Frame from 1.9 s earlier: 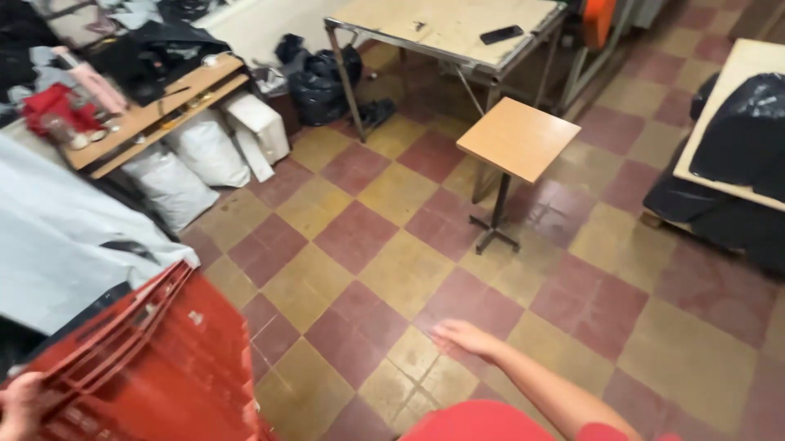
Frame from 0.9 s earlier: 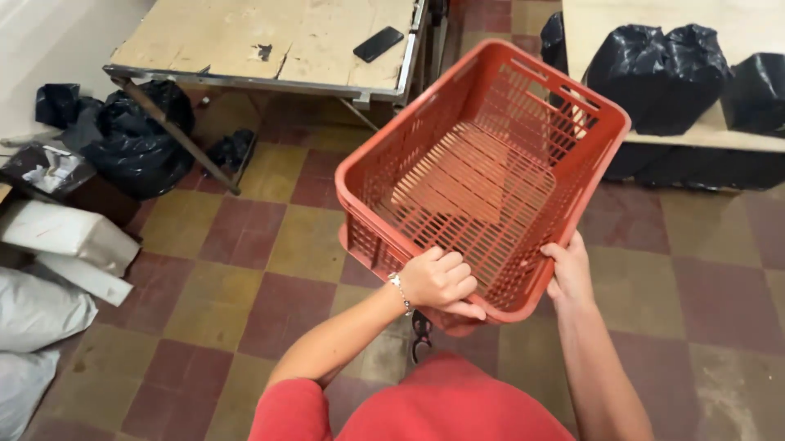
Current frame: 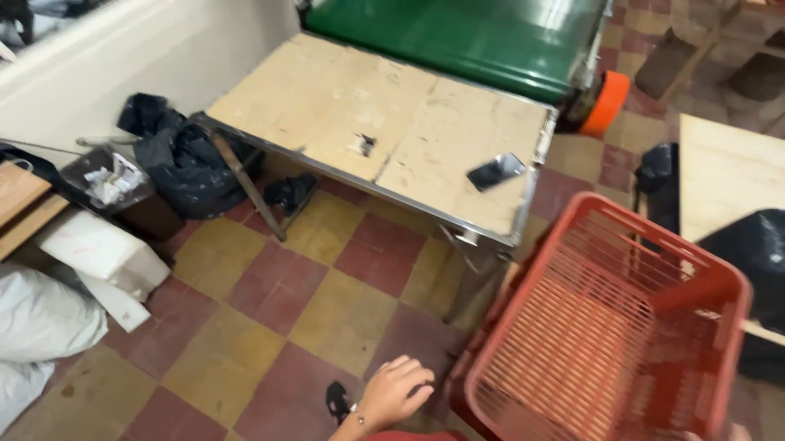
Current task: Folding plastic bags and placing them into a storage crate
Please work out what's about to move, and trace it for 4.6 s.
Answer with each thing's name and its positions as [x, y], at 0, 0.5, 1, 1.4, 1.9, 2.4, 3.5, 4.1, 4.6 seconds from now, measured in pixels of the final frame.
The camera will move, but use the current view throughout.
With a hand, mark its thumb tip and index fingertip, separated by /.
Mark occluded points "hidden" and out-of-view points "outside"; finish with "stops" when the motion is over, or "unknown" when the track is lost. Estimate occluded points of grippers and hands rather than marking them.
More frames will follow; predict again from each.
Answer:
red plastic crate: [595, 331] [590, 281] stops
cardboard-topped metal table: [380, 129] [380, 129] [380, 129] [380, 129] [379, 125] [380, 127] [396, 143] stops
left hand: [432, 387]/[431, 382] [297, 295]/[296, 297] [286, 208]/[288, 217] [269, 143]/[281, 159] [279, 140]/[285, 149] [282, 147]/[287, 156] [281, 134]/[274, 137] [325, 83]/[327, 83] [334, 93]/[332, 98]
right hand: [679, 420]/[702, 406] [479, 235]/[500, 207] [387, 161]/[393, 154] [385, 194]/[384, 206] [419, 205]/[414, 209] [410, 207]/[410, 208] [370, 190]/[362, 202] [399, 115]/[409, 110] [398, 121]/[415, 114]

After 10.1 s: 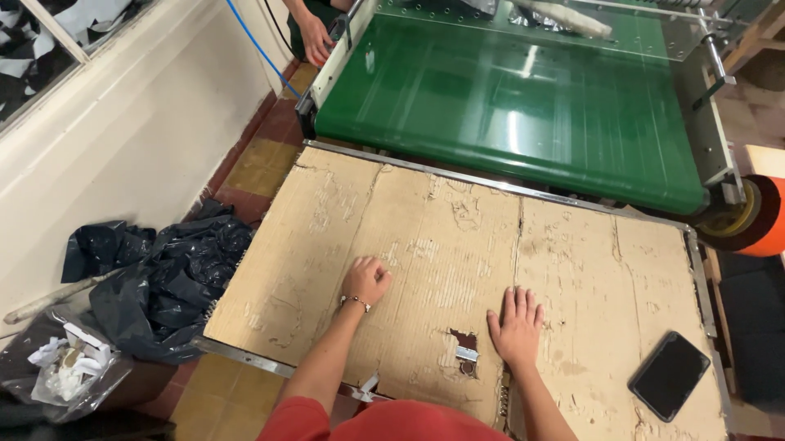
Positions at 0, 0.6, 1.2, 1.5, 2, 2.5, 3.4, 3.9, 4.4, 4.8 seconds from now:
left hand: [384, 273]/[380, 276] [389, 276]/[380, 276] [388, 276]/[380, 276] [388, 276]/[381, 276] [389, 275]/[381, 276] [388, 276]/[381, 276] [390, 274]/[381, 274] [388, 275]/[381, 275] [389, 275]/[381, 275] [400, 245]/[397, 247]
right hand: [490, 311]/[510, 288] [488, 312]/[509, 289] [488, 313]/[509, 290] [488, 312]/[509, 290] [488, 313]/[509, 290] [488, 312]/[509, 289] [487, 310]/[509, 288] [487, 310]/[510, 288] [486, 310]/[509, 288] [523, 278]/[524, 275]

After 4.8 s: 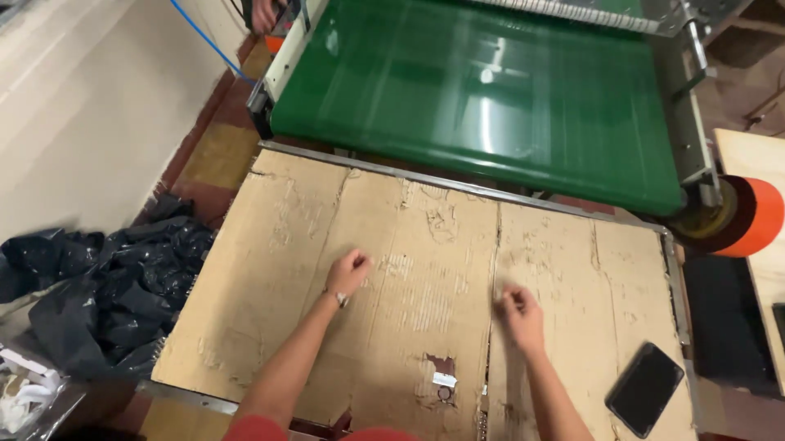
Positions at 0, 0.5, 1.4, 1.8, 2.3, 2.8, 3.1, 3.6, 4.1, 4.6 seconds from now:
black plastic bag: hidden [391, 32] [342, 231] [304, 368] [341, 252] [317, 259] [311, 264] [339, 253] [338, 253] [315, 295]
left hand: [370, 261]/[368, 262] [374, 177]/[374, 183] [278, 322]/[282, 313] outside [255, 304]/[230, 295] [244, 338]/[228, 351] [306, 315]/[282, 284] [371, 299]/[366, 266] [295, 214]/[339, 230] [252, 237]/[273, 239]
right hand: [502, 294]/[502, 289] [532, 221]/[526, 222] [421, 366]/[443, 349] [377, 426]/[379, 412] [410, 303]/[420, 298] [413, 352]/[434, 334] [415, 309]/[435, 287] [410, 206]/[439, 180] [411, 216]/[416, 205] [406, 346]/[403, 338]

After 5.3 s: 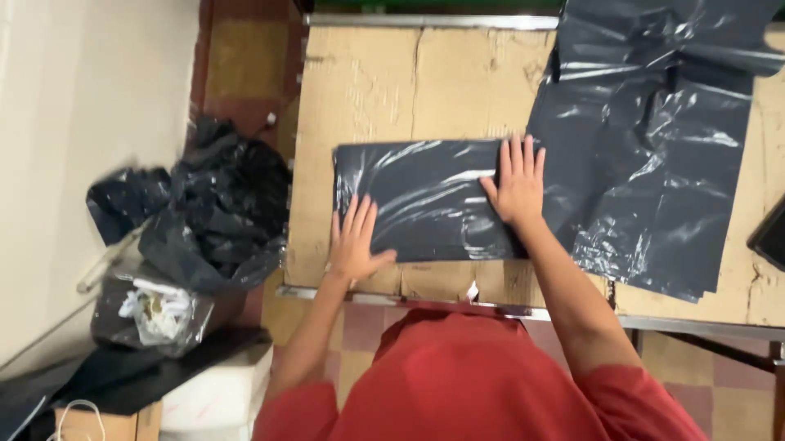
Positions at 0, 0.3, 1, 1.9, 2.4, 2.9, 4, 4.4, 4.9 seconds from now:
black plastic bag: [429, 202] [426, 207] [399, 208] stops
black plastic bag: [650, 135] [650, 135] [633, 166] [644, 126] [682, 143] outside [622, 137] [616, 157] [628, 153]
left hand: [399, 250]/[379, 202] [395, 282]/[385, 283] [356, 196]/[345, 183] [549, 220]/[559, 200] [640, 221]/[648, 205] outside [511, 223]/[491, 212] [513, 231]/[498, 223] [574, 188]/[563, 153]
right hand: [472, 182]/[492, 143] [411, 285]/[403, 252] [582, 244]/[583, 238] [779, 172]/[775, 182] [609, 207]/[586, 223] outside [722, 252]/[759, 224] [714, 258]/[737, 241] [642, 245]/[658, 208]

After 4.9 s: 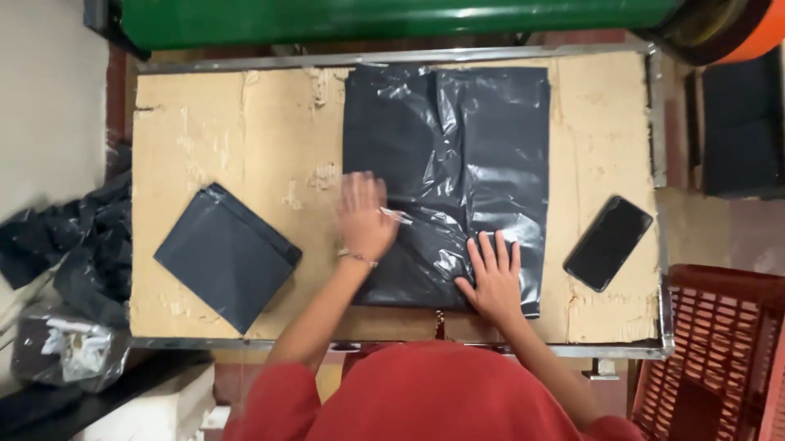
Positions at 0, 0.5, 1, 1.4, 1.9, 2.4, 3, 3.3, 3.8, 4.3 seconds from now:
black plastic bag: [445, 190] [444, 192] [445, 191] [444, 192] [446, 254] [444, 266] [443, 266] [451, 280] [470, 264] [398, 273]
left hand: [399, 227]/[379, 195] [452, 212]/[451, 176] [456, 207]/[450, 180] [449, 202]/[440, 192] [338, 174]/[374, 178] [445, 244]/[439, 211] [391, 329]/[387, 326] [429, 267]/[427, 278] [424, 237]/[407, 230] [337, 283]/[312, 277]
right hand: [455, 281]/[469, 245] [467, 197]/[476, 167] [514, 124]/[558, 107] [511, 122]/[543, 109] [527, 280]/[529, 274] [440, 244]/[445, 215] [401, 332]/[397, 308] [458, 339]/[454, 340] [508, 303]/[501, 313] [438, 272]/[445, 251]

